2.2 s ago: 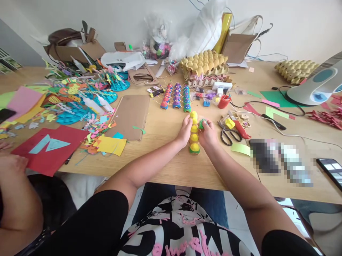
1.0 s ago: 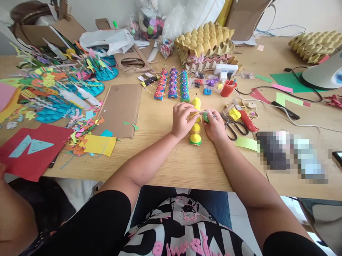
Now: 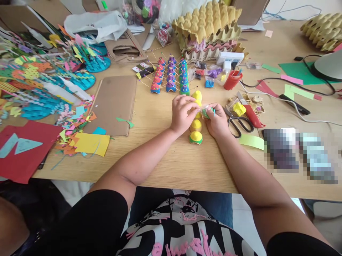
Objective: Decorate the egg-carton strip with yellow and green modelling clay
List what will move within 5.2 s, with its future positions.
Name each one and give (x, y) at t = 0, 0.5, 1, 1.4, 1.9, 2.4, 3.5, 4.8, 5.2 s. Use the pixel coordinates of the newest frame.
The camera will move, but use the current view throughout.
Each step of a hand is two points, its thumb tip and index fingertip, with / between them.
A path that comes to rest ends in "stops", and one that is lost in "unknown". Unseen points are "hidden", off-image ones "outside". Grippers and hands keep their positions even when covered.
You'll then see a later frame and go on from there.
small bag of green clay: (205, 112) (206, 111) (202, 108) (204, 105) (204, 106) (203, 107) (203, 104) (202, 102) (204, 107)
left hand: (200, 107)/(197, 109) (201, 107)/(200, 108) (196, 104)/(196, 107) (197, 106)/(199, 108) (197, 107)/(198, 108) (197, 107)/(197, 109) (200, 110)/(201, 112) (194, 105)/(195, 109) (192, 103)/(193, 109)
right hand: (207, 106)/(209, 109) (208, 104)/(209, 108) (203, 112)/(203, 113) (205, 110)/(205, 112) (205, 111)/(204, 112) (205, 112)/(204, 114) (198, 112)/(202, 115) (203, 111)/(204, 103) (204, 109)/(205, 106)

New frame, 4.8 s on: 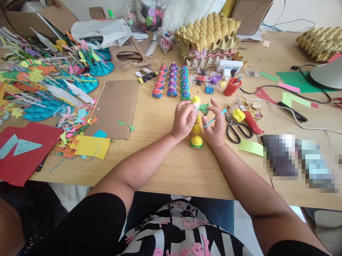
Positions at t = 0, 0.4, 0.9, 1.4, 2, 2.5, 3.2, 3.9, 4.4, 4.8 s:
small bag of green clay: (202, 108) (204, 113) (207, 111) (207, 113) (206, 116) stops
left hand: (194, 111)/(195, 114) (193, 109)/(193, 114) (201, 113)/(200, 108) (203, 116)/(201, 112) (199, 112)/(200, 111) (203, 120)/(203, 115) (203, 118)/(203, 115) (206, 120)/(203, 114) (203, 118)/(202, 115) (202, 117)/(202, 114)
right hand: (202, 117)/(204, 110) (204, 115)/(205, 112) (208, 111)/(211, 112) (206, 113)/(209, 114) (211, 109)/(212, 117) (211, 108)/(213, 117) (212, 110)/(210, 118) (209, 111)/(211, 118) (207, 112)/(209, 119) (205, 114)/(211, 117)

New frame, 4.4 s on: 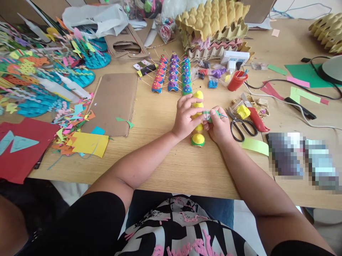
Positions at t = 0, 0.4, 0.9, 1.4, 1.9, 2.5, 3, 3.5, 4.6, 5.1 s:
small bag of green clay: (207, 116) (208, 114) (209, 115) (213, 111) (211, 111) (207, 111) (210, 111) (211, 112) (209, 113) (218, 116)
small piece of green clay: hidden hidden hidden (185, 100) (198, 100) (200, 101) (197, 97) (200, 101) (197, 98) (191, 99)
left hand: (206, 114)/(204, 112) (204, 113)/(204, 111) (205, 116)/(205, 111) (190, 98)/(190, 98) (208, 117)/(200, 97) (203, 111)/(201, 99) (205, 112)/(198, 92) (205, 112)/(203, 97) (206, 113)/(200, 94) (191, 99)/(194, 98)
right hand: (211, 109)/(212, 115) (209, 111)/(214, 114) (208, 112)/(213, 113) (216, 105)/(221, 111) (218, 107)/(217, 110) (210, 111)/(212, 111) (212, 110)/(213, 109) (208, 111)/(209, 111) (206, 113)/(207, 113) (221, 104)/(223, 110)

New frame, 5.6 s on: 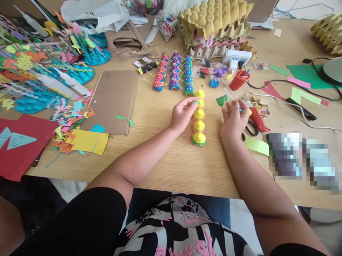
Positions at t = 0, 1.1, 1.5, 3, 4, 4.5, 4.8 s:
thin blue sculpting tool: (239, 110) (211, 120) (217, 120) stops
small piece of green clay: (196, 103) (203, 112) (205, 112) (205, 109) (205, 109) (205, 112) (204, 112)
left hand: (198, 101)/(198, 99) (205, 106)/(204, 104) (211, 114)/(211, 111) (208, 113)/(208, 106) (208, 113)/(209, 108) (210, 115)/(211, 108) (209, 114)/(209, 111)
right hand: (237, 102)/(238, 103) (204, 114)/(202, 111) (210, 111)/(207, 116) (207, 110)/(206, 112) (208, 110)/(208, 114) (210, 109)/(206, 117) (208, 110)/(206, 117)

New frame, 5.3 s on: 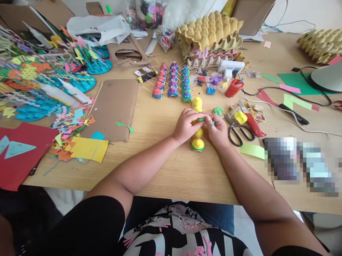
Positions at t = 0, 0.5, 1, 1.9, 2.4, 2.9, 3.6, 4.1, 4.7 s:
thin blue sculpting tool: (213, 124) (214, 124) (214, 123) (212, 124) (219, 120) (215, 121) (218, 112) (211, 115) (211, 116)
small piece of green clay: (201, 119) (202, 120) (201, 117) (201, 116) (180, 105) (186, 106) (199, 109) (199, 109) (202, 112)
left hand: (205, 121)/(208, 117) (206, 121)/(207, 118) (204, 118)/(206, 115) (202, 117)/(205, 114) (176, 99)/(182, 108) (191, 106)/(188, 103) (196, 105)/(194, 106) (200, 110)/(198, 105) (202, 112)/(201, 113)
right hand: (206, 116)/(204, 123) (205, 116)/(203, 124) (205, 115)/(205, 119) (204, 117)/(202, 118) (213, 111)/(209, 116) (206, 114)/(206, 119) (213, 101)/(203, 114) (204, 107)/(202, 114) (204, 106)/(205, 120)

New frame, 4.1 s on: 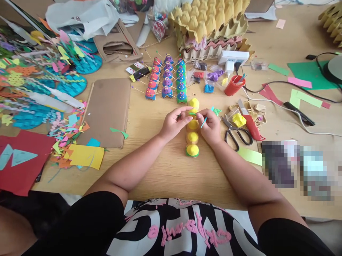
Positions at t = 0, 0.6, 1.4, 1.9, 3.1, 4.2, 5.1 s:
left hand: (193, 116)/(193, 109) (196, 119)/(196, 117) (192, 115)/(191, 121) (191, 114)/(190, 121) (187, 112)/(185, 124) (189, 112)/(185, 124) (192, 115)/(188, 125)
right hand: (197, 113)/(197, 119) (196, 114)/(200, 125) (189, 120)/(191, 118) (194, 117)/(196, 122) (188, 120)/(191, 120) (186, 123)/(189, 118) (195, 116)/(194, 125)

